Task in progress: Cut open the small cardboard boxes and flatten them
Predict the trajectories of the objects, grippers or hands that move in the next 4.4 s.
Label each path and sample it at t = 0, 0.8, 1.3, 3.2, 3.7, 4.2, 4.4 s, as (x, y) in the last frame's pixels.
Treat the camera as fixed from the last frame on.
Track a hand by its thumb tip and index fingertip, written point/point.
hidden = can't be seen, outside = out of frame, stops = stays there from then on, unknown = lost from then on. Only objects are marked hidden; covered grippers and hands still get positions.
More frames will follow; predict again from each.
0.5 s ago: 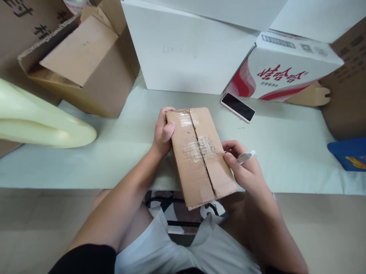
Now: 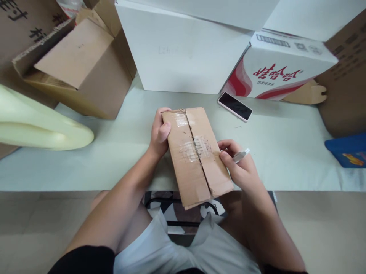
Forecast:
small brown cardboard box: (196, 156) (195, 157) (195, 157) (181, 143) (203, 129) (210, 127) (208, 127)
white utility knife: (239, 156) (236, 156) (230, 160) (216, 142) (240, 144) (263, 143) (259, 142)
left hand: (169, 120)/(171, 117) (170, 121)/(170, 116) (170, 120)/(172, 117) (149, 110)/(147, 120) (177, 126)/(180, 124) (178, 125)/(179, 131) (178, 126)/(178, 131)
right hand: (218, 153)/(214, 152) (217, 155)/(215, 154) (218, 164)/(217, 165) (212, 145)/(207, 132) (226, 142)/(231, 133) (248, 151)/(254, 146) (245, 155)/(251, 145)

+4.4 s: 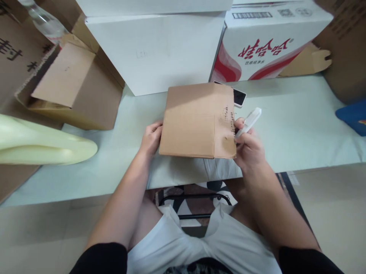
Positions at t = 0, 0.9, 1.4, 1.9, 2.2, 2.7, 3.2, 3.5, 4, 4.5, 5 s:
small brown cardboard box: (196, 120) (195, 122) (195, 123) (194, 123) (195, 123) (196, 121) (203, 117) (201, 117) (201, 113) stops
white utility knife: (246, 126) (241, 125) (239, 126) (234, 129) (234, 129) (233, 130) (242, 129) (234, 129) (227, 132) stops
left hand: (167, 125)/(171, 129) (170, 128)/(171, 130) (171, 128)/(173, 127) (173, 129)/(174, 127) (172, 128)/(175, 127) (171, 127)/(176, 125) (172, 145)/(184, 125) (186, 148)/(183, 127) (181, 137)/(178, 134) (172, 132)/(178, 123) (166, 130)/(177, 119)
right hand: (234, 141)/(240, 130) (229, 137)/(234, 129) (227, 136)/(233, 130) (222, 137)/(229, 133) (222, 137)/(228, 134) (220, 135)/(228, 132) (226, 128)/(237, 128) (224, 129)/(229, 131) (207, 148)/(220, 129) (207, 145)/(221, 128) (208, 144)/(221, 127)

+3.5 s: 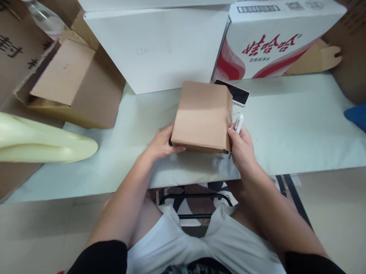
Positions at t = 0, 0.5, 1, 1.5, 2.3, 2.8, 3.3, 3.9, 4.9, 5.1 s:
white utility knife: (237, 129) (230, 132) (230, 131) (231, 131) (228, 133) (226, 135) (226, 134) (225, 135) stops
left hand: (187, 148)/(184, 127) (182, 136)/(179, 134) (173, 132)/(179, 122) (166, 129)/(177, 118) (173, 131)/(178, 119) (173, 132)/(179, 120) (172, 132)/(179, 121) (173, 131)/(178, 124) (177, 131)/(178, 124) (169, 125)/(178, 122)
right hand: (227, 129)/(231, 131) (209, 148)/(222, 129) (209, 145)/(223, 127) (209, 144)/(224, 127) (208, 146)/(221, 128) (207, 148)/(219, 130) stops

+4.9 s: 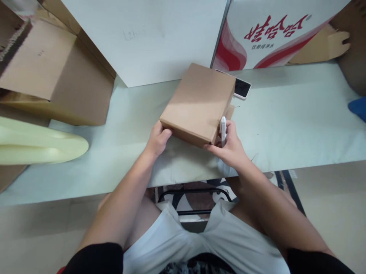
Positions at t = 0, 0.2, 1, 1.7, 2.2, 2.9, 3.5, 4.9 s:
left hand: (173, 127)/(174, 120) (164, 121)/(174, 118) (161, 117)/(165, 117) (158, 115)/(166, 115) (159, 114)/(167, 114) (159, 113)/(168, 114) (157, 113)/(166, 116) (166, 116)/(170, 118)
right hand: (205, 145)/(218, 128) (204, 146)/(217, 128) (202, 147)/(216, 130) (203, 147)/(216, 130) (203, 147)/(216, 130) (203, 147)/(217, 131) (201, 148)/(215, 133) (212, 136)/(218, 122)

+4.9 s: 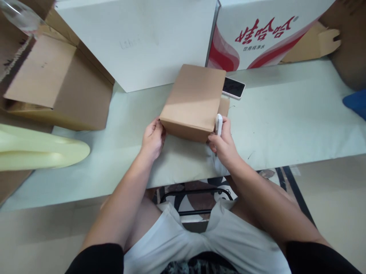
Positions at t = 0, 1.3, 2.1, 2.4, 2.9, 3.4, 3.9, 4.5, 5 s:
small brown cardboard box: (194, 103) (195, 102) (129, 80) (162, 112) (173, 119) (170, 123) (172, 123) (163, 111) (167, 97)
white utility knife: (218, 129) (222, 130) (253, 124) (293, 141) (251, 150) (251, 148) (251, 145) (288, 124) (230, 131)
left hand: (162, 119)/(167, 120) (155, 119)/(166, 117) (112, 122)/(106, 133) (147, 142)/(143, 145) (160, 155)/(140, 151) (155, 165)/(144, 167) (156, 166)/(148, 168) (124, 144)/(123, 145) (115, 119)/(119, 120)
right hand: (207, 136)/(213, 122) (206, 136)/(214, 122) (239, 112)/(229, 122) (353, 120)/(272, 132) (219, 151)/(219, 146) (220, 153)/(216, 156) (223, 148)/(220, 150) (266, 127)/(269, 126) (212, 132)/(215, 132)

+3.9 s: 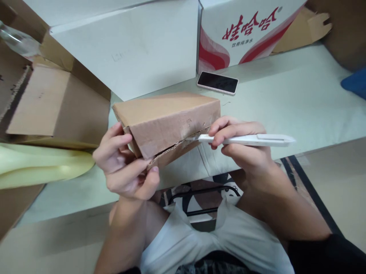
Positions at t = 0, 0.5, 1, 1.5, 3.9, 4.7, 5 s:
small brown cardboard box: (167, 126) (158, 115) (161, 101) (174, 108) (187, 107) stops
white utility knife: (243, 140) (278, 115) (225, 128) (222, 125) (235, 124) stops
left hand: (155, 169)/(148, 172) (124, 151)/(123, 153) (114, 128)/(119, 129) (146, 137)/(143, 123) unknown
right hand: (217, 146)/(214, 148) (258, 120)/(261, 119) (207, 131)/(211, 130) (207, 136)/(203, 127) (218, 117)/(224, 126) stops

